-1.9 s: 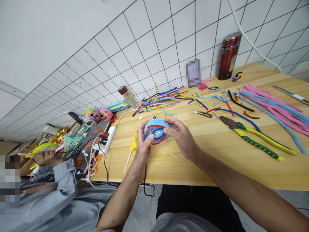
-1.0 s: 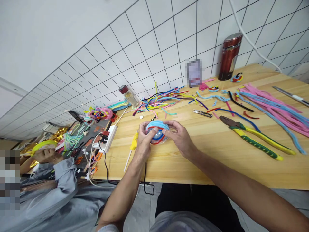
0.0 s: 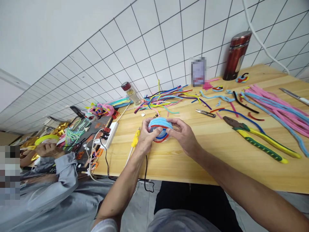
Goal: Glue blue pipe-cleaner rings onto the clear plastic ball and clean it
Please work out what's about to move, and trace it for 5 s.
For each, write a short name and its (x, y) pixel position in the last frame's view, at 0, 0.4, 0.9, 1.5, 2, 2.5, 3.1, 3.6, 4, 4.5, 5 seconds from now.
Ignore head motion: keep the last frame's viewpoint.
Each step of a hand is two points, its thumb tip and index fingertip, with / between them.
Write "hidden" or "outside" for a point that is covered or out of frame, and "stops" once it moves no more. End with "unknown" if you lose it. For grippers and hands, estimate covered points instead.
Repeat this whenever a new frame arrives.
left hand: (161, 127)/(154, 121) (158, 126)/(156, 118) (163, 131)/(154, 114) (164, 131)/(152, 115) (164, 130)/(151, 116) (162, 130)/(152, 116) (161, 130)/(153, 116) (155, 128)/(152, 116) (154, 127)/(152, 116) (160, 131)/(152, 116) (158, 129)/(152, 117)
right hand: (166, 130)/(166, 121) (169, 125)/(169, 118) (171, 122)/(171, 117) (172, 122)/(170, 117) (167, 125)/(167, 118) (166, 126)/(167, 119) stops

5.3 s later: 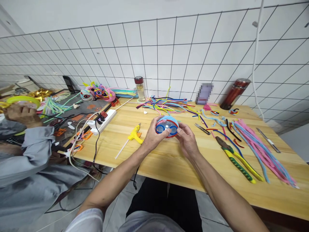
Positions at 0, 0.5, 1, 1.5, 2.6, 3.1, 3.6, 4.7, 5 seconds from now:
clear plastic ball with blue and red pipe cleaners: (167, 127) (168, 127) (176, 128) (172, 128) (174, 128) (174, 127) (173, 128) stops
left hand: (170, 130)/(164, 117) (171, 126)/(164, 118) (164, 126)/(160, 118) (133, 136)/(131, 130) (175, 133)/(171, 121) (177, 132)/(170, 122) (175, 133)/(169, 121) (173, 132)/(168, 121) (175, 134)/(168, 120)
right hand: (177, 128)/(177, 125) (177, 128)/(177, 123) (173, 130)/(178, 120) (171, 131)/(176, 120) (183, 126)/(181, 120) (183, 126)/(181, 121) (178, 127)/(178, 122) stops

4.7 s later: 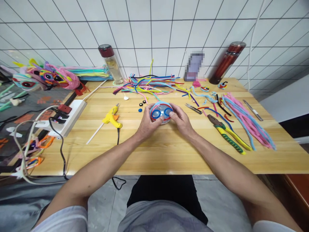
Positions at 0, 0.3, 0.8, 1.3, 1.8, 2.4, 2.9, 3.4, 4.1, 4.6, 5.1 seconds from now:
slim metal tweezers: (253, 110) (253, 110) (253, 110) (253, 111) (252, 110) (190, 104) (176, 117) (172, 121) stops
left hand: (163, 118)/(155, 105) (166, 120)/(155, 103) (166, 121)/(157, 103) (167, 123)/(158, 104) (169, 127)/(159, 104) (166, 121)/(158, 103) (168, 122)/(157, 104) (169, 124)/(157, 104) (169, 118)/(157, 105) (168, 118)/(157, 105) (170, 120)/(157, 105)
right hand: (169, 113)/(167, 104) (168, 113)/(166, 104) (194, 95)/(188, 95) (259, 111)/(263, 115) (253, 115)/(258, 114) (190, 107)/(188, 110) (178, 120)/(176, 121) (176, 121)/(173, 122) stops

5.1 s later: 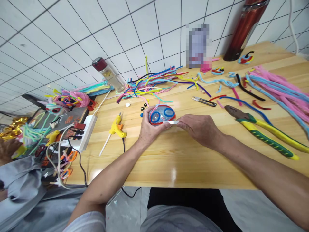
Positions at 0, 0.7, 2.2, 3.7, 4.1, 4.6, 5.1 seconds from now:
slim metal tweezers: (174, 122) (173, 122) (177, 115) (177, 116) (177, 115) (177, 115) (173, 116)
left hand: (171, 123)/(156, 108) (170, 122)/(156, 109) (170, 122)/(153, 108) (137, 108)/(132, 107) (134, 107)/(137, 108) (161, 117)/(152, 102) (166, 122)/(152, 106)
right hand: (177, 124)/(179, 124) (176, 124)/(178, 126) (180, 118)/(180, 123) (181, 119)/(181, 121) (181, 118)/(181, 121) (179, 119)/(179, 121) (174, 118)/(175, 122)

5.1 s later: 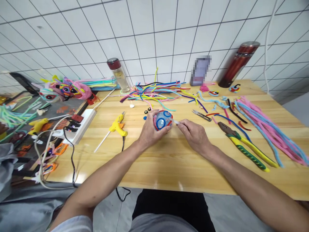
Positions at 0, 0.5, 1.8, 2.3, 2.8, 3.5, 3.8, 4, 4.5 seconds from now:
slim metal tweezers: (177, 122) (177, 125) (175, 129) stops
right hand: (179, 125)/(178, 128) (181, 127)/(179, 130) (178, 130)/(177, 132) (177, 131)/(178, 133) (177, 131)/(177, 134) (177, 130)/(176, 135) stops

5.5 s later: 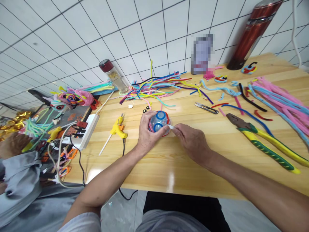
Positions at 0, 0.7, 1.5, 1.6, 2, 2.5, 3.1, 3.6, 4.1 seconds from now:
left hand: (167, 126)/(157, 114) (168, 128)/(157, 113) (168, 127)/(157, 115) (168, 127)/(157, 115) (168, 129)/(157, 114) (168, 128)/(158, 115) (168, 128)/(156, 111) (167, 129)/(160, 111) (167, 134)/(162, 121)

